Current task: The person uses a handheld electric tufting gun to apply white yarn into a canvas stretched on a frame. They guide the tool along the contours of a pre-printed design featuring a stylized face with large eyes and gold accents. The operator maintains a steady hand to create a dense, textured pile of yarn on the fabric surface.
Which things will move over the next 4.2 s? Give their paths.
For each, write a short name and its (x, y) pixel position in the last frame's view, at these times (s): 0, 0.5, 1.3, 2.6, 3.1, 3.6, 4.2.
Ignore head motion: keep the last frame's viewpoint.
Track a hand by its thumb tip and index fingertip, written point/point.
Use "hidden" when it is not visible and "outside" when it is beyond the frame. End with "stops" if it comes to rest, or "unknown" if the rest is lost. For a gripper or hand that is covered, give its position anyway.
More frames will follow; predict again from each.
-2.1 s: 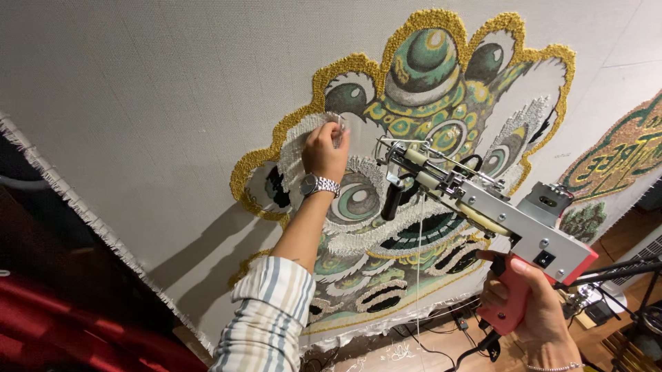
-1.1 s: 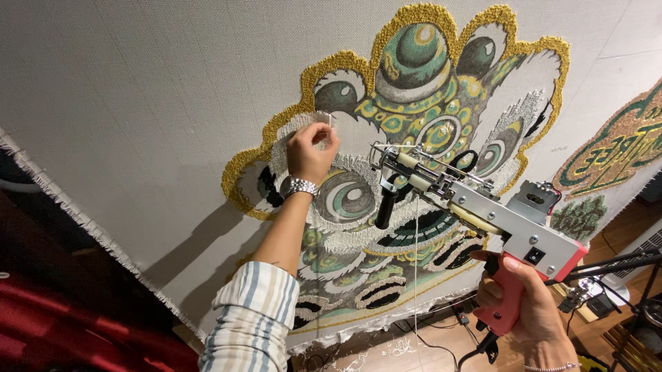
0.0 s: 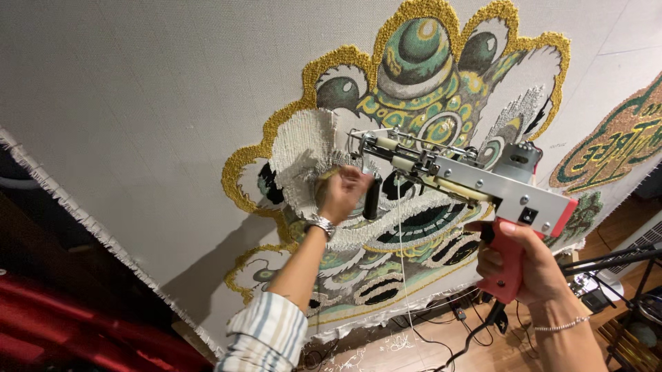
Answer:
tufting gun with red handle: (474, 182) (476, 180) (473, 177) (504, 179) (450, 200) (426, 233) (394, 244)
white yarn strand: (401, 253) (391, 258) (386, 267) (410, 267) (454, 263) (541, 363) (551, 210)
left hand: (366, 176)/(360, 182) (397, 189)/(399, 194) (391, 198)/(394, 201) (415, 191)/(422, 194) (390, 205)/(393, 209) (382, 229)/(382, 234) (349, 235)/(345, 241)
right hand: (506, 228)/(469, 229) (511, 222)/(473, 227) (513, 215)/(475, 223) (469, 246)/(442, 218) outside (629, 184)/(613, 192) (552, 199)/(546, 200)

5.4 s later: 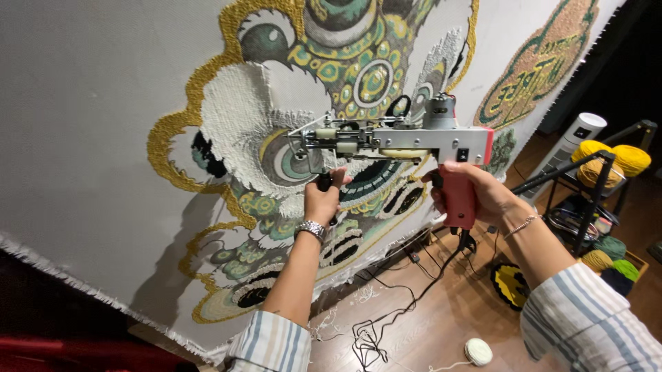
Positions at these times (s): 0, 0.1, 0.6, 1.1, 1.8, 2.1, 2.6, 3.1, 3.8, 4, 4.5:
tufting gun with red handle: (412, 142) (416, 141) (411, 125) (393, 98) (382, 95) (376, 92) (352, 103) (337, 102) (338, 93) stops
white yarn strand: (348, 236) (336, 245) (333, 233) (320, 229) (317, 226) (316, 225) (311, 220) (302, 208) (301, 202) (296, 205) (293, 204)
left hand: (341, 168)/(346, 172) (342, 167)/(346, 172) (336, 153)/(332, 160) (321, 130)/(314, 139) (314, 125)/(311, 138) (312, 123)/(312, 133) (297, 125)/(291, 135) (270, 125)/(263, 142) (263, 116)/(259, 133) stops
right hand: (449, 165)/(428, 180) (451, 162)/(429, 179) (439, 157)/(424, 171) (411, 135)/(404, 152) (399, 129)/(395, 146) (392, 126)/(388, 144) (361, 141)/(361, 148) (343, 139)/(349, 150) (341, 130)/(343, 142) stops

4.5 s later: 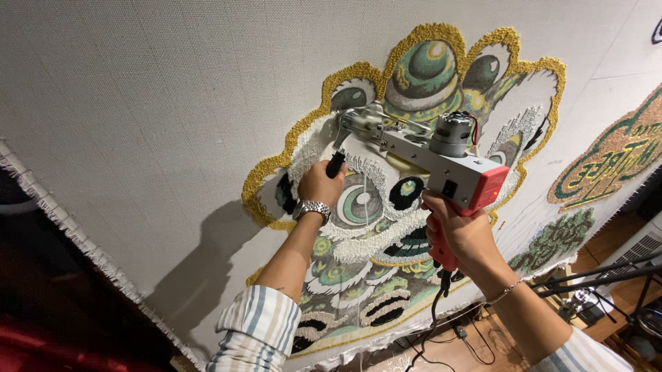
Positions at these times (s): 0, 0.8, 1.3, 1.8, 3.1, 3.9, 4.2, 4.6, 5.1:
tufting gun with red handle: (425, 160) (446, 160) (498, 176) (485, 186) (467, 208) (430, 198) (417, 199) (411, 198) (411, 191)
white yarn strand: (363, 258) (372, 261) (391, 275) (385, 288) (377, 300) (365, 289) (362, 277) (361, 276) (366, 266)
left hand: (346, 167)/(338, 180) (376, 172)/(366, 174) (410, 187)/(410, 189) (405, 202)/(405, 204) (399, 221)/(397, 230) (372, 206)/(364, 215) (353, 201)/(343, 216) (348, 195)/(338, 206) (348, 187)/(337, 199)
right hand: (427, 196)/(427, 209) (455, 199)/(448, 207) (525, 224)/(498, 225) (513, 230)/(484, 235) (489, 248)/(467, 255) (438, 233)/(430, 241) (419, 233)/(417, 244) (413, 231)/(413, 243) (414, 223)/(413, 235)

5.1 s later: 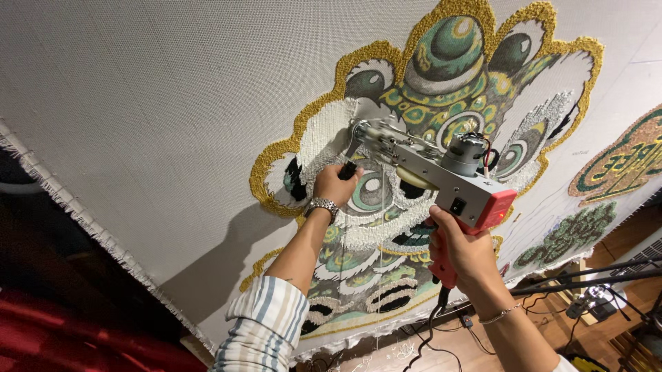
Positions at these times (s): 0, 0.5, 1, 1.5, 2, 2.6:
tufting gun with red handle: (432, 176) (437, 168) (442, 160) (444, 156) (448, 152) (480, 154)
white yarn strand: (381, 253) (380, 242) (390, 250) (411, 228) (419, 235) (405, 252)
left hand: (364, 170)/(352, 183) (366, 166)/(354, 178) (367, 160)/(355, 176) (368, 156)/(358, 171) (369, 150)/(359, 163) (411, 162)/(406, 152)
right hand: (435, 210)/(434, 223) (439, 203)/(435, 216) (444, 197)/(442, 209) (448, 193)/(446, 201) (450, 189)/(448, 198) (493, 196)/(478, 201)

